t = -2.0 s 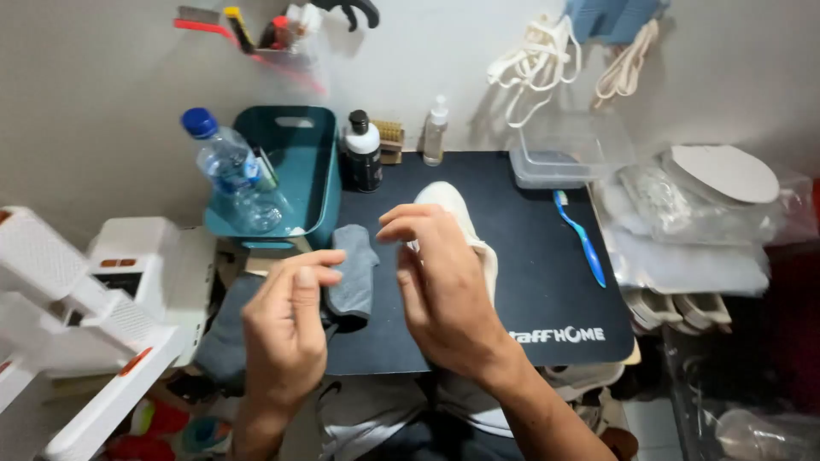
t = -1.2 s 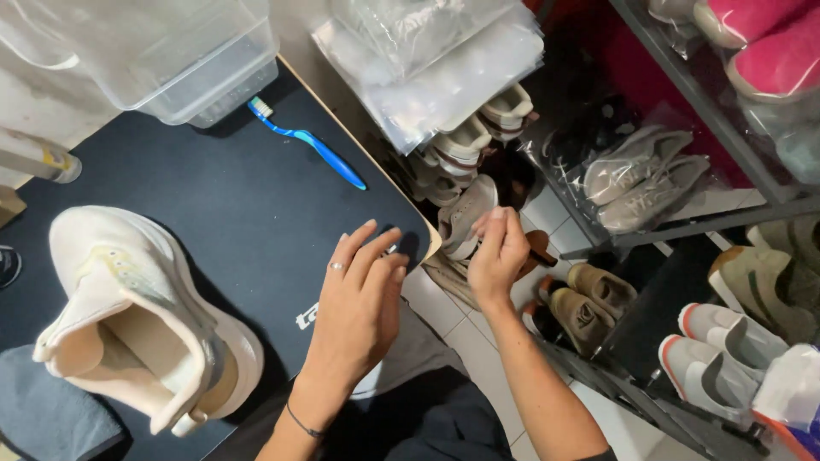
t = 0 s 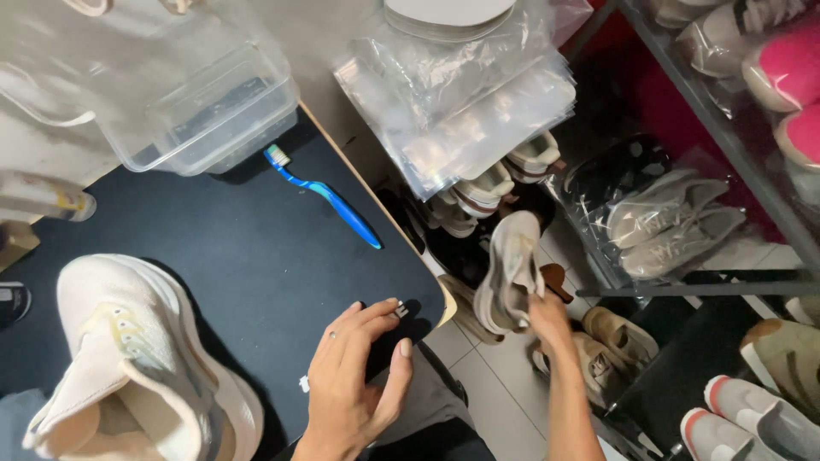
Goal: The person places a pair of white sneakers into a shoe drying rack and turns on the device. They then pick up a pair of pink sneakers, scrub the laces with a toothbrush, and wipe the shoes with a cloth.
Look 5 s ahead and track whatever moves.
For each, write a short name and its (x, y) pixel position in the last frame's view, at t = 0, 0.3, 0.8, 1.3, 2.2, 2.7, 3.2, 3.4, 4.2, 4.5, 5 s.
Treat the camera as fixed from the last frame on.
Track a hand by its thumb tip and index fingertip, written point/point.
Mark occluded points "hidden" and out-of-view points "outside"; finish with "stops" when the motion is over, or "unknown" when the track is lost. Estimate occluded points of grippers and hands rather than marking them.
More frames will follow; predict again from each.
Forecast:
white sneaker with grey-orange sole: (138, 365) (138, 365) (139, 386) (133, 381) (115, 380) (115, 380) (115, 380) (115, 380) (88, 430) outside outside
white sneaker with grey-orange sole: (510, 273) (576, 282) (294, 301) (217, 296) (81, 346) stops
left hand: (404, 341)/(395, 326) outside outside outside outside outside outside outside outside outside outside
right hand: (533, 296)/(523, 304) (602, 333)/(590, 313) (352, 325)/(348, 312) (275, 313)/(294, 316) (114, 349)/(102, 348) (139, 321)/(38, 334) outside/(55, 445) outside outside/(133, 440) outside unknown

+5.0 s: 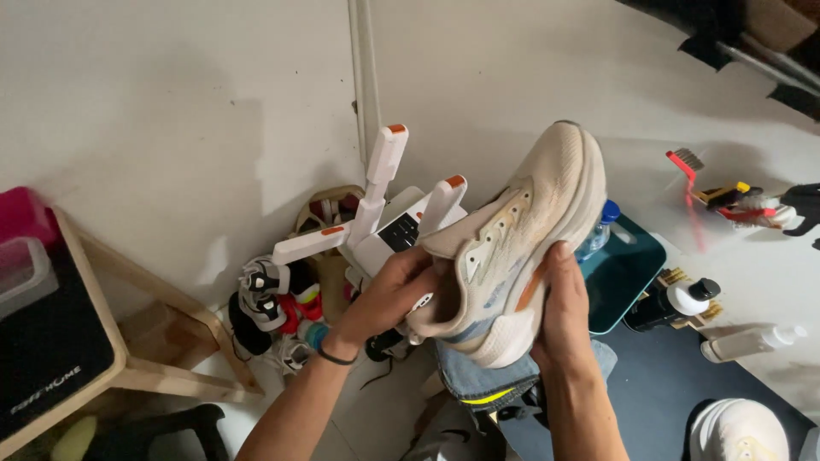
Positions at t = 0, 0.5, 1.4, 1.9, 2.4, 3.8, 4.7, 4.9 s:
white sneaker with grey-orange sole: (515, 246) (521, 160) (467, 204) (451, 218) (451, 223) stops
left hand: (441, 268)/(459, 252) (425, 248)/(426, 222) (416, 254)/(427, 237) (409, 251)/(414, 231) (409, 252)/(412, 228) (398, 253)/(409, 215) (427, 199)/(432, 207) (433, 194)/(450, 185)
right hand: (562, 235)/(538, 221) (519, 166)/(587, 126) (451, 210)/(506, 169) (442, 221)/(493, 186) (431, 238)/(491, 190) (435, 244)/(503, 193) stops

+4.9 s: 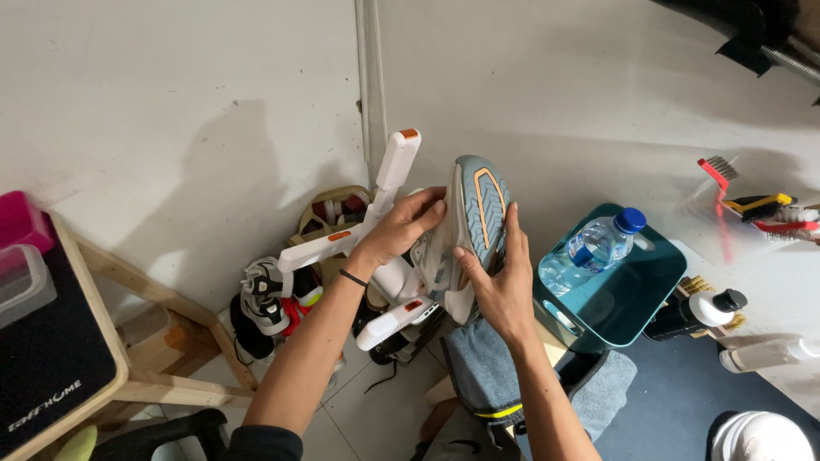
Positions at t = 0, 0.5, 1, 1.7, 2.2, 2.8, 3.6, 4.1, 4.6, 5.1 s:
white sneaker with grey-orange sole: (753, 438) (753, 438) (753, 438) outside (706, 369) (358, 111) (411, 56) (399, 122) (388, 143) (381, 167)
left hand: (449, 202)/(465, 192) (455, 247)/(457, 174) (435, 214)/(428, 185) outside (669, 406)/(670, 314) (333, 129)/(327, 70) (352, 190)/(326, 169) (380, 233)/(371, 223) (381, 232)/(364, 218) (386, 234)/(364, 222)
right hand: (455, 251)/(517, 203) (455, 254)/(522, 205) (563, 315)/(560, 338) outside outside (375, 49)/outside outside (407, 80)/(440, 58) (397, 111)/(425, 90) (391, 132)/(417, 115)

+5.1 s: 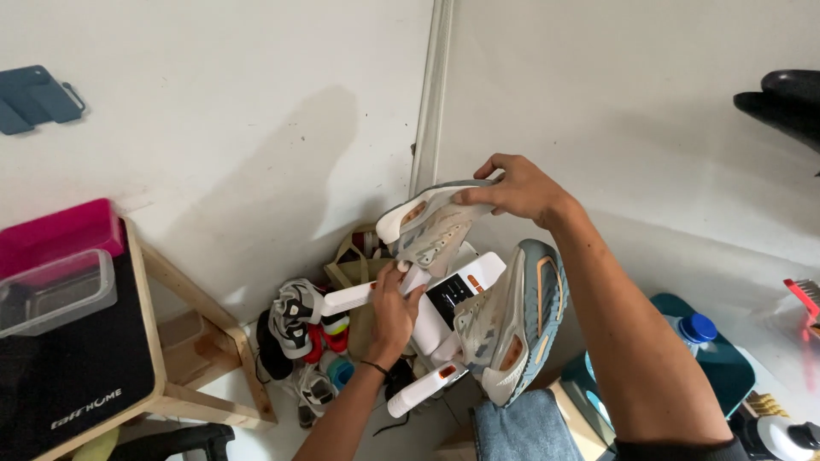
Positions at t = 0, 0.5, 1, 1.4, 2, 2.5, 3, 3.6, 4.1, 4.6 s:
white sneaker with grey-orange sole: (433, 224) (434, 222) (429, 225) (418, 237) (444, 193) (486, 138) (495, 132) (495, 142) (498, 133) (500, 130)
left hand: (425, 285)/(405, 270) (423, 285)/(407, 267) (429, 276)/(406, 256) (413, 274)/(372, 247) (427, 270)/(402, 257) (436, 258)/(429, 260) (444, 255)/(432, 254) (441, 254)/(430, 259) (440, 251)/(431, 240) (438, 252)/(429, 249)
right hand: (453, 199)/(477, 181) (450, 202)/(477, 182) (443, 200)/(463, 185) (434, 210)/(453, 195) (455, 159)/(478, 148) (541, 108)/(548, 112) (556, 103)/(559, 109) (552, 112)/(559, 119) (559, 100)/(564, 110) (561, 95)/(563, 107)

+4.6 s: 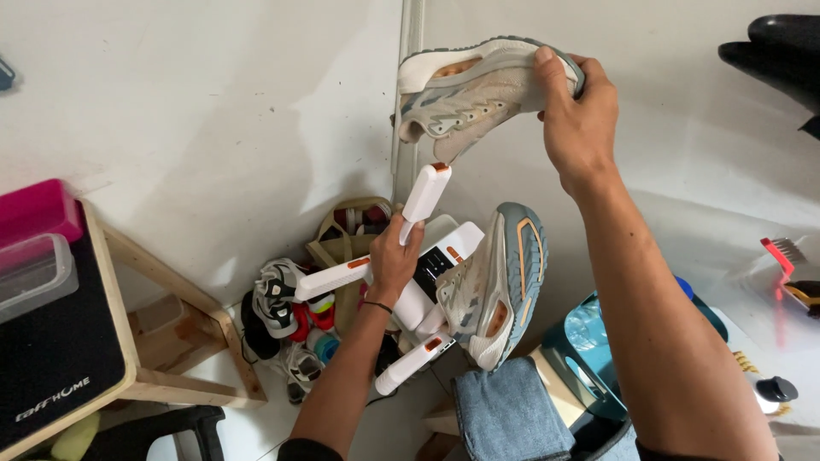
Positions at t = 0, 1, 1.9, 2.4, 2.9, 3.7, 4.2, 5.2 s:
white sneaker with grey-orange sole: (479, 92) (423, 171) (408, 191) (408, 192) (404, 195) (402, 197) (400, 199) (399, 203)
left hand: (420, 227)/(411, 224) (419, 227)/(381, 219) (382, 238)/(358, 218) (376, 246)/(351, 205) (405, 247)/(395, 235) (401, 237)/(362, 213) (399, 240)/(357, 219) (390, 240)/(352, 218)
right hand: (544, 50)/(546, 66) (444, 119)/(466, 120) (434, 147)/(458, 141) (428, 149)/(452, 143) (427, 152)/(451, 148) (415, 161)/(430, 146) (414, 161)/(426, 151) (421, 147)/(427, 153)

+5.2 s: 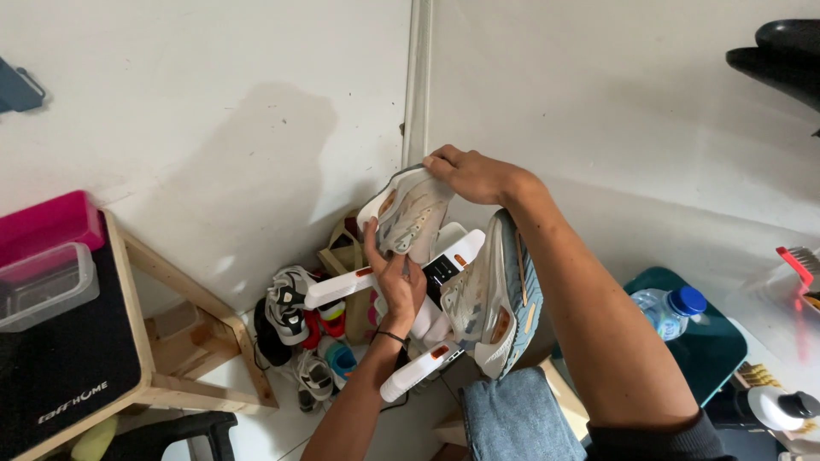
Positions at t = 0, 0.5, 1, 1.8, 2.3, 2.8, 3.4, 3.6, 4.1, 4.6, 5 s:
white sneaker with grey-orange sole: (407, 211) (415, 208) (424, 195) (433, 193) (441, 185) (416, 202) stops
left hand: (398, 247)/(360, 226) (405, 253)/(370, 229) (431, 212)/(395, 179) (447, 212)/(435, 153) (446, 206)/(429, 155) (433, 297)/(461, 283) (435, 299)/(455, 286) (435, 294)/(445, 293) (452, 288)/(460, 274) (460, 290)/(459, 264) (459, 288)/(459, 257)
right hand: (427, 156)/(434, 162) (467, 144)/(464, 140) (450, 171)/(459, 155) (511, 166)/(504, 182) (519, 182)/(515, 192) (517, 262)/(534, 204) (535, 396)/(531, 400) (533, 408)/(527, 416) (556, 430)/(556, 440) (562, 456)/outside outside

